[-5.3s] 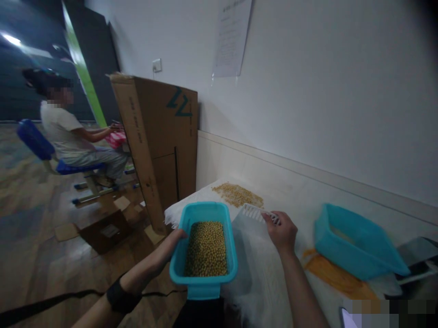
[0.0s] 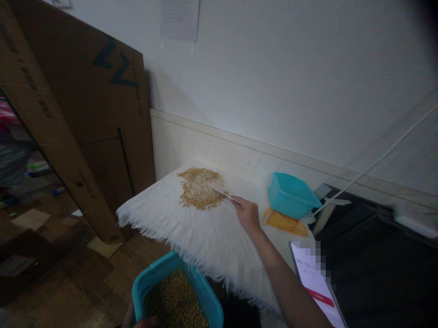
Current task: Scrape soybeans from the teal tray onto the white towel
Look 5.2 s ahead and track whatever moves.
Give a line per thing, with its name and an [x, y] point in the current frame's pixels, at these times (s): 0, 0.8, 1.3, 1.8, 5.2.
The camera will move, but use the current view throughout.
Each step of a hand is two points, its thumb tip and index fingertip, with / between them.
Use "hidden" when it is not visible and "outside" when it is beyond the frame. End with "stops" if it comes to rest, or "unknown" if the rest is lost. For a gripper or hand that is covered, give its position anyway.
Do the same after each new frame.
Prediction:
white slotted plastic scraper: [222, 193] [226, 192] [217, 193] [211, 197] [238, 235]
right hand: [233, 200]/[227, 198] [235, 196]/[231, 195] [226, 203]/[222, 201] [222, 206]/[219, 204] [251, 247]/[248, 247]

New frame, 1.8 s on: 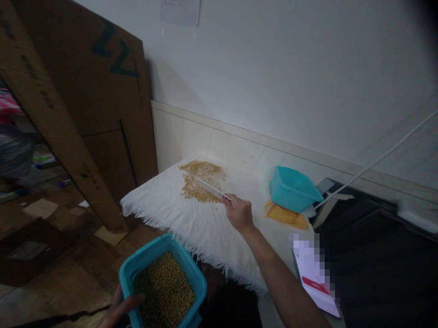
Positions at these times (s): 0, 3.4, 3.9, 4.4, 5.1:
teal tray of soybeans: [164, 285] hidden [172, 279] [171, 275] [172, 273]
white slotted plastic scraper: [212, 189] [238, 225] [231, 223] [221, 224] [237, 214]
right hand: [223, 198]/[220, 196] [250, 236]/[248, 237] [246, 231]/[246, 241] [236, 233]/[232, 233] [249, 222]/[247, 222]

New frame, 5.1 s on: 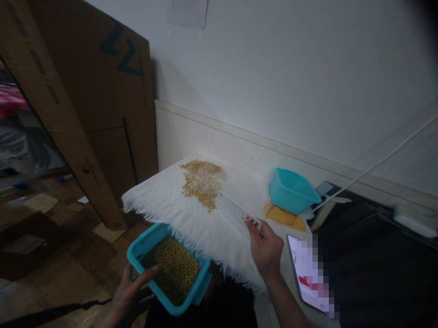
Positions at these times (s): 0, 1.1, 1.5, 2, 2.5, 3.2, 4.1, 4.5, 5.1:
white slotted plastic scraper: [236, 212] [220, 219] [210, 222] [221, 218] [222, 209] [217, 210] [195, 242] [229, 206] [230, 206]
right hand: [248, 220]/[246, 221] [232, 225]/[229, 225] [223, 227]/[221, 228] [233, 226]/[231, 226] [234, 213]/[233, 215] [229, 213]/[227, 216] [212, 246]/[206, 245] [241, 215]/[241, 215] [241, 215]/[241, 215]

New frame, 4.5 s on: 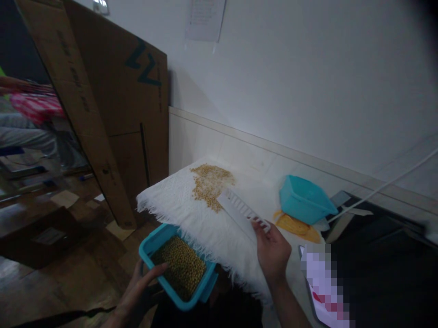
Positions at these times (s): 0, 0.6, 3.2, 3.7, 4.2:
right hand: [253, 221]/[252, 221] [253, 221]/[252, 221] [259, 229]/[255, 235] stops

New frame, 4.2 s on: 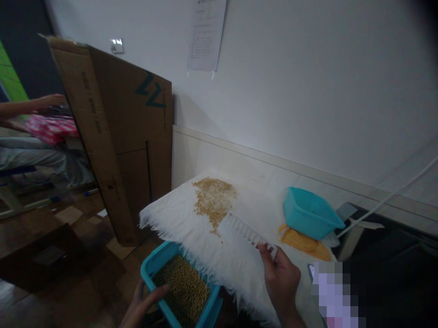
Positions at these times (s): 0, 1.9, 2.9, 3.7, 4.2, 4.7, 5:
teal tray of soybeans: [181, 286] [183, 295] [184, 287] stops
white slotted plastic scraper: [244, 235] [238, 242] [238, 237] [231, 235] [237, 240] [229, 238] [223, 245]
left hand: [172, 278]/[156, 270] [166, 285]/[158, 278] [173, 280]/[161, 272] [171, 279]/[161, 271] stops
right hand: [260, 245]/[259, 254] [251, 252]/[252, 251] [252, 246]/[248, 246] [245, 239]/[242, 240] [254, 246]/[252, 246] [242, 245]/[238, 246] [238, 249]/[233, 249]

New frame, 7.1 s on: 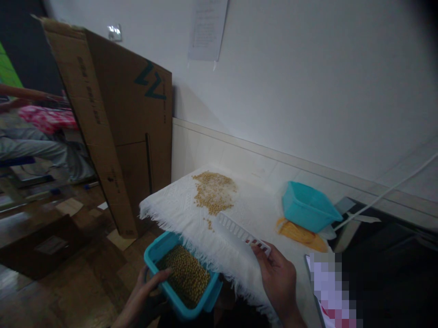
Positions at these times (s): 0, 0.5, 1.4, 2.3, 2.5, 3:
white slotted plastic scraper: [240, 235] [229, 229] [221, 236] [225, 222] [224, 226] [219, 237]
right hand: [254, 243]/[250, 244] [242, 235]/[238, 237] [234, 243]/[230, 242] [235, 231]/[233, 230] [237, 234]/[235, 234] [233, 241]/[229, 241]

